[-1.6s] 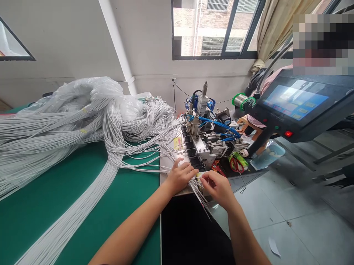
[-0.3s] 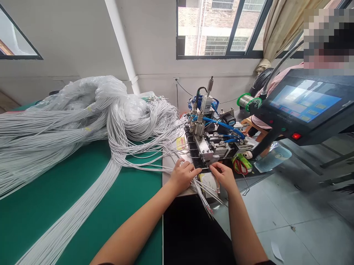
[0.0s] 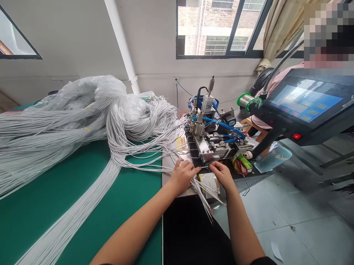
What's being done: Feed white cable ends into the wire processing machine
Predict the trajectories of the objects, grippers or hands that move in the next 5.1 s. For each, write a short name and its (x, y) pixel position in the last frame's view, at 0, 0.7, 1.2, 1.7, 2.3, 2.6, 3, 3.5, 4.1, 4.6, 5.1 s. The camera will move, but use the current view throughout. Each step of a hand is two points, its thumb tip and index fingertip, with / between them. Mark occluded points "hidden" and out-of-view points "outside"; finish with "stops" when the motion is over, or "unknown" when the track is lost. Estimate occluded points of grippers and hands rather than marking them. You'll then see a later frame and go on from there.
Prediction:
white cable: (205, 168) (204, 168) (197, 160) hidden hidden hidden hidden hidden hidden hidden hidden
white cable: hidden hidden hidden (208, 182) (207, 168) (208, 168) (204, 168) (203, 167) (196, 158) hidden hidden
right hand: (210, 166)/(212, 170) (210, 166)/(212, 171) (224, 178)/(222, 181) (217, 186)/(217, 188) (214, 164)/(213, 168) (214, 164)/(213, 168) (211, 165)/(211, 170) (209, 166)/(213, 171) (215, 166)/(216, 172) (210, 185)/(204, 180) (212, 185)/(207, 181)

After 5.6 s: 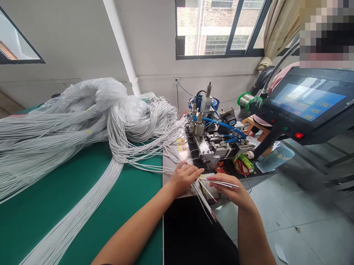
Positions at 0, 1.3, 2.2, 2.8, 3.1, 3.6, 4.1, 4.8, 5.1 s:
white cable: (213, 183) (213, 186) (214, 187) (214, 187) (211, 174) (211, 173) (210, 172) (207, 170) (205, 168)
left hand: (194, 175)/(202, 171) (193, 175)/(201, 174) (191, 176)/(200, 174) (192, 176)/(201, 173) (195, 176)/(205, 172) (200, 180)/(202, 177) (192, 175)/(198, 175) stops
right hand: (214, 185)/(207, 180) (210, 185)/(206, 182) (210, 187)/(206, 185) (209, 187)/(206, 184) (216, 176)/(215, 174) (225, 168)/(224, 166) (223, 167)/(218, 165) (214, 168)/(213, 168) (211, 167)/(212, 169)

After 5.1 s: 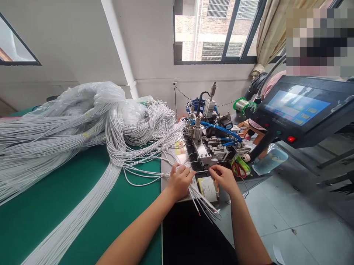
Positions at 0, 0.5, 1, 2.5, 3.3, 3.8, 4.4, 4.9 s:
white cable: (203, 172) (201, 171) (197, 166) hidden hidden hidden hidden hidden
white cable: hidden hidden hidden (211, 177) (205, 172) (201, 171) (200, 171) (194, 162)
left hand: (189, 176)/(195, 173) (187, 177)/(194, 173) (189, 175)/(195, 171) (198, 182)/(202, 179) (190, 177)/(197, 174) (190, 176)/(194, 174) (190, 176)/(194, 174) (191, 173)/(195, 171)
right hand: (209, 170)/(210, 172) (208, 169)/(212, 174) (214, 170)/(215, 176) (222, 175)/(220, 173) (212, 172)/(211, 173) (209, 169)/(210, 172) (208, 169)/(211, 175) (212, 182)/(210, 183)

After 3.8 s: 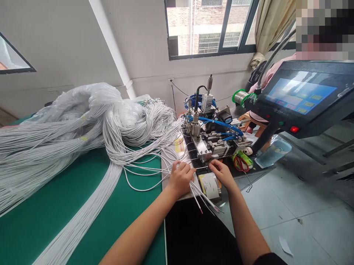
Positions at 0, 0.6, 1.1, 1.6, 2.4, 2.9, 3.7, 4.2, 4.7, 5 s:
white cable: (201, 168) (201, 168) (195, 159) hidden hidden hidden hidden hidden hidden hidden
white cable: hidden hidden hidden hidden (210, 172) (205, 172) (202, 167) (202, 167) (202, 169) (194, 160)
left hand: (191, 174)/(195, 171) (190, 173)/(194, 171) (191, 170)/(196, 168) (192, 171)/(196, 171) (198, 176)/(201, 174) (195, 173)/(193, 178) (190, 172)/(197, 169) (190, 172)/(196, 169) (189, 173)/(196, 169) (191, 170)/(195, 166)
right hand: (210, 165)/(211, 169) (209, 165)/(212, 171) (213, 178)/(211, 180) (203, 197)/(196, 193) (221, 169)/(219, 167) (217, 168)/(212, 166) (210, 166)/(210, 169) (209, 165)/(212, 170) (210, 165)/(212, 170) (214, 169)/(213, 173)

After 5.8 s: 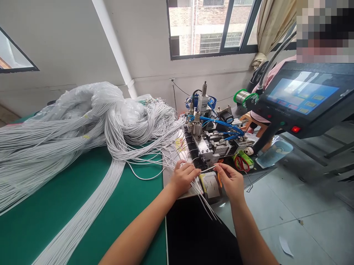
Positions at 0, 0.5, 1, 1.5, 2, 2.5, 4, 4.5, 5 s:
white cable: (208, 169) (207, 169) (203, 167) (204, 167) (201, 163) hidden hidden hidden hidden
left hand: (197, 172)/(200, 172) (191, 172)/(200, 170) (191, 172)/(198, 169) (189, 173)/(198, 169) (190, 172)/(198, 167) (196, 170)/(198, 165) (191, 170)/(198, 168) stops
right hand: (217, 167)/(215, 166) (215, 167)/(213, 168) (211, 164)/(212, 168) (210, 165)/(213, 169) (216, 164)/(217, 170) (199, 184)/(193, 182) (212, 165)/(212, 167) (210, 164)/(213, 169) (212, 165)/(213, 170)

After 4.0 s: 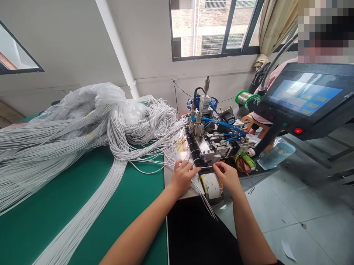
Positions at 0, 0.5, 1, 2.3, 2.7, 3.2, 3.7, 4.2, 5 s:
bunch of white cables: (199, 188) (199, 189) (199, 188) (198, 178) (196, 175) (200, 180) (203, 183) (203, 179) (204, 177)
white cable: (206, 168) (204, 168) (205, 168) (196, 159) hidden hidden hidden hidden hidden
left hand: (192, 170)/(200, 169) (191, 169)/(199, 169) (191, 170)/(198, 168) (190, 169)/(194, 163) (189, 167)/(189, 168) (198, 174)/(196, 175) (199, 177)/(201, 175) (197, 174)/(202, 169) (194, 174)/(203, 168)
right hand: (213, 166)/(213, 168) (211, 165)/(214, 170) (213, 165)/(214, 171) (211, 189)/(203, 184) (206, 185)/(201, 186) (206, 185)/(201, 186) (217, 173)/(217, 175) (217, 168)/(212, 167) (213, 167)/(212, 168)

